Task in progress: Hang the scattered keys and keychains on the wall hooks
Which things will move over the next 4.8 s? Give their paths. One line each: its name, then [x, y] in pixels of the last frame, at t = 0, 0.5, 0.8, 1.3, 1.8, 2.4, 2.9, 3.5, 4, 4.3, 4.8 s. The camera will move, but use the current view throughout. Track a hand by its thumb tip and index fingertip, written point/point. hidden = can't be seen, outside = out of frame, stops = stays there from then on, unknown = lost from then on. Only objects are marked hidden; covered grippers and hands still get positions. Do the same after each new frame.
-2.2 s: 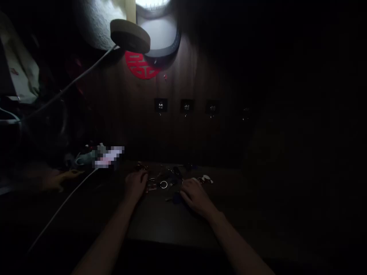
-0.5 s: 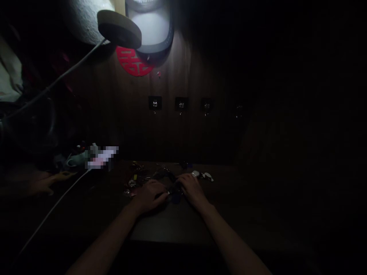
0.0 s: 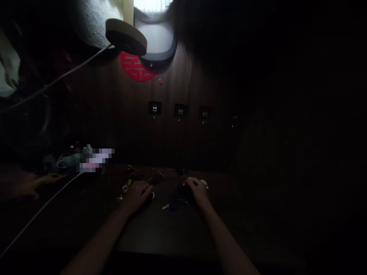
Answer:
dark key bunch with blue tag: [185, 189] [210, 172] [226, 162] [243, 137] [237, 136] [233, 132] stops
black key on ring: [156, 179] [156, 179] [156, 179] [156, 179] [156, 179] [156, 179] [156, 179] [156, 179] [158, 181] [159, 183] [161, 185]
left hand: [152, 186]/[151, 193] [153, 186]/[151, 194] [153, 188]/[151, 196] [152, 188]/[153, 194] [152, 187]/[153, 192] [153, 187]/[151, 194] [152, 187]/[150, 196] [153, 188]/[149, 197] [159, 191]/[159, 182] [160, 194]/[161, 183] [157, 187]/[154, 192]
right hand: [186, 179]/[187, 185] [216, 166]/[214, 163] [228, 156]/[229, 154] [239, 130]/[242, 129] [233, 130]/[237, 128] [228, 140]/[236, 132] [221, 162]/[223, 157] [200, 182]/[195, 177] [181, 191]/[175, 189] [180, 189]/[177, 190] [181, 184]/[178, 180]

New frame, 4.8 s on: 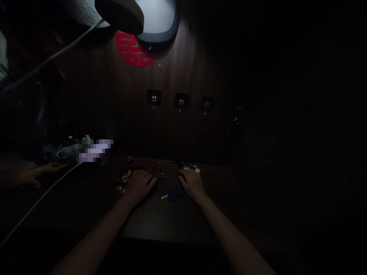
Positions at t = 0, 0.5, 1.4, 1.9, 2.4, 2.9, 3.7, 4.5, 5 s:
black key on ring: [160, 176] [161, 176] [168, 175] [173, 176] [176, 176] [177, 174] [176, 175] [179, 172] [203, 169]
left hand: [156, 178]/[152, 183] [156, 179]/[153, 184] [157, 176]/[159, 172] [168, 178]/[171, 173] [169, 178]/[172, 176] [171, 179]/[177, 177] [174, 174]/[176, 168] [176, 175]/[178, 165] [167, 171]/[171, 168]
right hand: [180, 175]/[177, 172] [175, 179]/[171, 176] [180, 176]/[179, 180] [180, 177]/[179, 182] [182, 173]/[181, 177] [179, 175]/[176, 173] [178, 175]/[177, 174] [181, 172]/[180, 172] [205, 162]/[207, 163]

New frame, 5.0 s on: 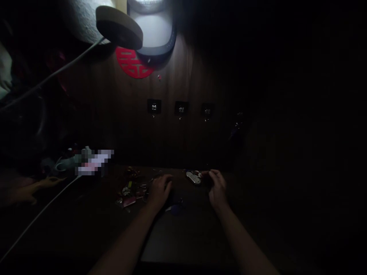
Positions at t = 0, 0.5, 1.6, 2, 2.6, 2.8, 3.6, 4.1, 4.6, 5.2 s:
black key on ring: [207, 179] [226, 168] [241, 139] [238, 140] [238, 139] [238, 139] hidden hidden hidden hidden
white fob keychain with Mickey charm: [194, 177] [194, 177] [194, 177] [194, 177] [194, 177] [194, 177] [192, 176] [193, 178] [179, 190] [186, 186]
left hand: [170, 182]/[173, 178] [171, 190]/[176, 187] [171, 190]/[176, 188] [172, 190]/[176, 188] [171, 190]/[175, 188] [170, 191]/[175, 188] [163, 188]/[168, 187] [165, 187]/[170, 183] [164, 189]/[171, 182] [172, 192]/[174, 186]
right hand: [209, 171]/[210, 172] [229, 158]/[229, 160] [242, 130]/[242, 131] [234, 136]/[240, 133] [225, 158]/[233, 153] [219, 169]/[223, 163] [195, 186]/[190, 175] [193, 188]/[191, 185] [191, 198]/[182, 191] [192, 187]/[188, 184]

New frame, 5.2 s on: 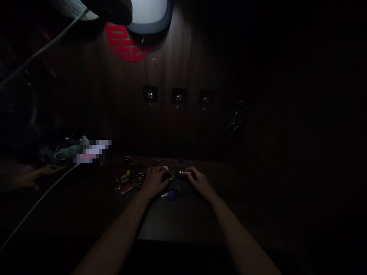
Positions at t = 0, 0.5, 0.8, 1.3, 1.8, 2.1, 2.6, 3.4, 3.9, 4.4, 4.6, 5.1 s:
white fob keychain with Mickey charm: [182, 173] [182, 172] [180, 174] [175, 174] [178, 177] [191, 172] [215, 161] [235, 138] [233, 130] [232, 130] stops
left hand: [169, 180]/[171, 174] [170, 174]/[170, 173] [169, 168]/[170, 167] [173, 168]/[172, 168] [173, 167]/[176, 168] [167, 166]/[171, 169] [167, 167]/[170, 171] [169, 169]/[171, 173] stops
right hand: [188, 175]/[184, 172] [191, 170]/[187, 167] [188, 171]/[186, 169] [180, 172]/[179, 172] [184, 167]/[184, 169] [197, 161]/[196, 163] [219, 151]/[219, 153] [238, 125]/[247, 123] [237, 115]/[244, 111] [246, 122]/[245, 116] [241, 130]/[241, 124] [209, 156]/[206, 152]

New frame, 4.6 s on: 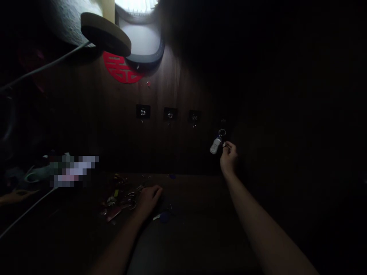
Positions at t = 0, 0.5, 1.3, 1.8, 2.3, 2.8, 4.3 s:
small blue fob keyring: [172, 176] [172, 176] [172, 178] [172, 184] [176, 188] [167, 193] [166, 189]
right hand: [226, 147]/[225, 141] [199, 172]/[197, 167] [175, 186]/[173, 176] [171, 190]/[171, 179] [176, 189]/[175, 184] [172, 191]/[169, 192] [167, 190]/[165, 185]

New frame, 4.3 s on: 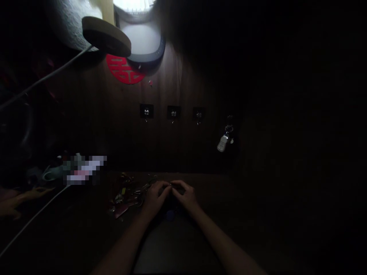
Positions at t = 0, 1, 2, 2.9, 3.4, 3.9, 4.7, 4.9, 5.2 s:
small blue fob keyring: [171, 188] [205, 128] [197, 129] stops
silver key with blue fobs: [170, 214] [170, 214] [170, 214] [170, 214] [177, 200] [177, 193] [170, 191] [169, 189] [171, 187]
left hand: [169, 187]/[171, 187] [168, 194]/[171, 194] [168, 194]/[171, 194] [167, 194]/[169, 194] [173, 196]/[173, 193] [171, 195]/[172, 186] [166, 183]/[168, 181] [164, 181]/[169, 180] [165, 181]/[170, 179]
right hand: [172, 189]/[170, 184] [200, 125]/[202, 124] [190, 171]/[190, 170] [176, 203]/[173, 202] [178, 190]/[178, 191] [178, 186]/[178, 185] [176, 189]/[174, 187] [177, 185]/[175, 185] [181, 183]/[178, 179]

